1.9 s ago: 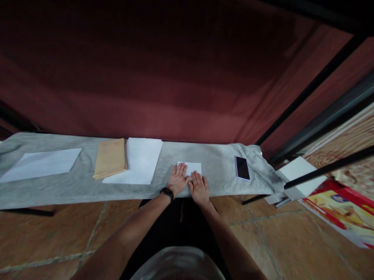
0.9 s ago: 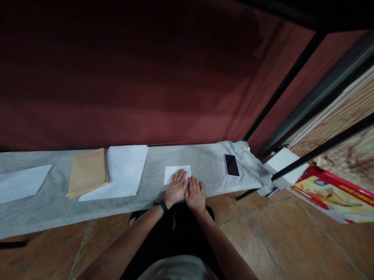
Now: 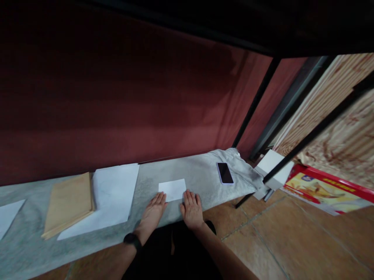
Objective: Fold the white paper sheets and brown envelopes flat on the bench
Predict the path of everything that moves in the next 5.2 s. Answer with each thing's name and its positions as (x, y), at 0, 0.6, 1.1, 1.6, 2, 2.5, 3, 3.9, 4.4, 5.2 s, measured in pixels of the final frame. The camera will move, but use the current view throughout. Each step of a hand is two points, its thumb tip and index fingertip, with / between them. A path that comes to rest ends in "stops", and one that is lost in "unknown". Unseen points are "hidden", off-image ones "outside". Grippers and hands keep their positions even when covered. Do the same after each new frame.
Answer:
left hand: (164, 205)/(166, 197) (163, 197)/(165, 198) (159, 204)/(154, 195) unknown
right hand: (181, 205)/(184, 194) (188, 199)/(185, 190) (182, 189)/(180, 191) (181, 196)/(179, 187) (176, 206)/(175, 196) (177, 206)/(177, 195) (177, 207)/(177, 196) (171, 201)/(171, 190) (173, 198)/(175, 187) (180, 198)/(182, 188)

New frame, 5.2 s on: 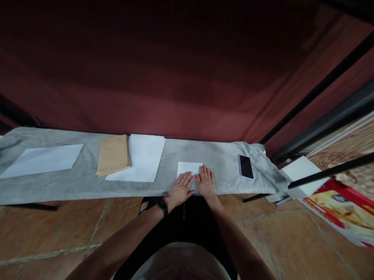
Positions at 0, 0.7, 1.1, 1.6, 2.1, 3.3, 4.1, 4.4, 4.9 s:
folded white paper: (190, 171) (190, 170) (191, 169) (191, 170) (191, 170) (197, 149) (191, 169) stops
left hand: (194, 192)/(195, 177) (194, 191)/(194, 177) (193, 178)/(193, 169) (186, 173)/(184, 164) (187, 173)/(185, 163) (186, 155)/(187, 154) (190, 179)/(191, 170) (192, 180)/(192, 170) (193, 180)/(192, 170)
right hand: (198, 176)/(201, 167) (194, 185)/(195, 175) (194, 184)/(195, 175) (194, 179)/(195, 172) (196, 173)/(199, 165) (210, 170)/(210, 165) (196, 179)/(196, 171) (195, 174)/(193, 168) (195, 172)/(196, 165)

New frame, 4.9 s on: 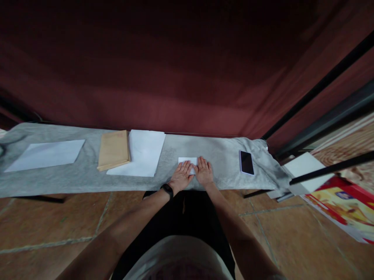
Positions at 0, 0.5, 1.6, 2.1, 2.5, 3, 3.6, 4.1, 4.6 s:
brown envelope: (113, 149) (113, 149) (113, 149) (113, 149) (108, 149) (101, 150) (154, 172) (162, 173) (170, 177)
left hand: (193, 176)/(192, 165) (186, 172)/(181, 162) (185, 173)/(182, 163) (165, 168)/(168, 159) unknown
right hand: (195, 168)/(196, 160) (198, 168)/(203, 160) (203, 166)/(203, 165) (204, 167)/(204, 165) (204, 167)/(203, 165) (204, 167)/(204, 163) (174, 176)/(173, 176) (182, 177)/(180, 178) (190, 179)/(185, 177)

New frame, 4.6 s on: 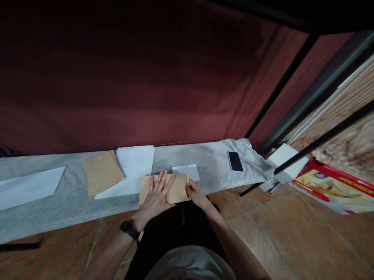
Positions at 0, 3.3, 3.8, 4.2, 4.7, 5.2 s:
folded white paper: (186, 173) (186, 173) (185, 173) (193, 166) (191, 183) (191, 188)
brown envelope: (164, 189) (173, 208) (154, 189) (153, 189) (158, 192) (169, 189)
left hand: (173, 201)/(174, 177) (165, 214)/(174, 197) (155, 198)/(149, 180) (155, 200)/(144, 182) (161, 201)/(152, 182) (168, 199)/(165, 180)

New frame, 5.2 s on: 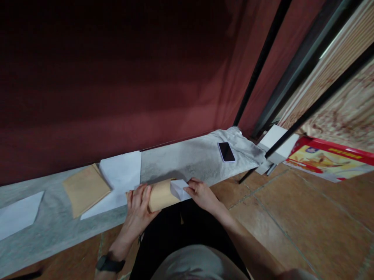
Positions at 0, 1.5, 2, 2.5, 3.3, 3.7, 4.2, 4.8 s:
folded white paper: (179, 190) (185, 186) (188, 176) hidden hidden hidden hidden hidden
brown envelope: (155, 196) (162, 189) (165, 174) (166, 170) (171, 169) (172, 169) stops
left hand: (158, 205)/(150, 186) (162, 197)/(160, 178) (164, 200)/(161, 193) (181, 193)/(176, 192) (175, 192)/(172, 192) (171, 188)/(167, 186) (170, 188)/(165, 188) (178, 162)/(177, 155)
right hand: (186, 187)/(186, 194) (187, 187)/(186, 187) (186, 182)/(185, 180) (182, 186)/(182, 184) (183, 183)/(183, 185) (184, 180)/(184, 178) (180, 182)/(177, 175) (180, 183)/(176, 176)

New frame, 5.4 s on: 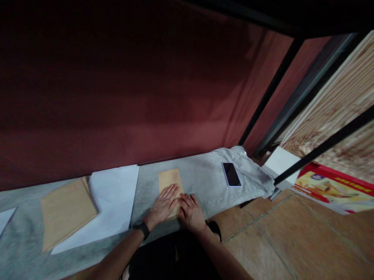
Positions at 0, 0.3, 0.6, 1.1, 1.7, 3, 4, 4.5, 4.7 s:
left hand: (177, 201)/(179, 189) (171, 225)/(175, 210) (169, 222)/(174, 212) (169, 220)/(173, 212) (169, 216)/(171, 213) (181, 195)/(181, 184) (173, 227)/(173, 210) (166, 219)/(166, 206) (164, 213)/(160, 201)
right hand: (180, 210)/(177, 200) (182, 208)/(177, 200) (171, 202)/(166, 195) (183, 205)/(178, 200) (183, 210)/(179, 206) (181, 223)/(178, 210) (179, 223)/(176, 211) (183, 219)/(180, 209) (183, 217)/(179, 209)

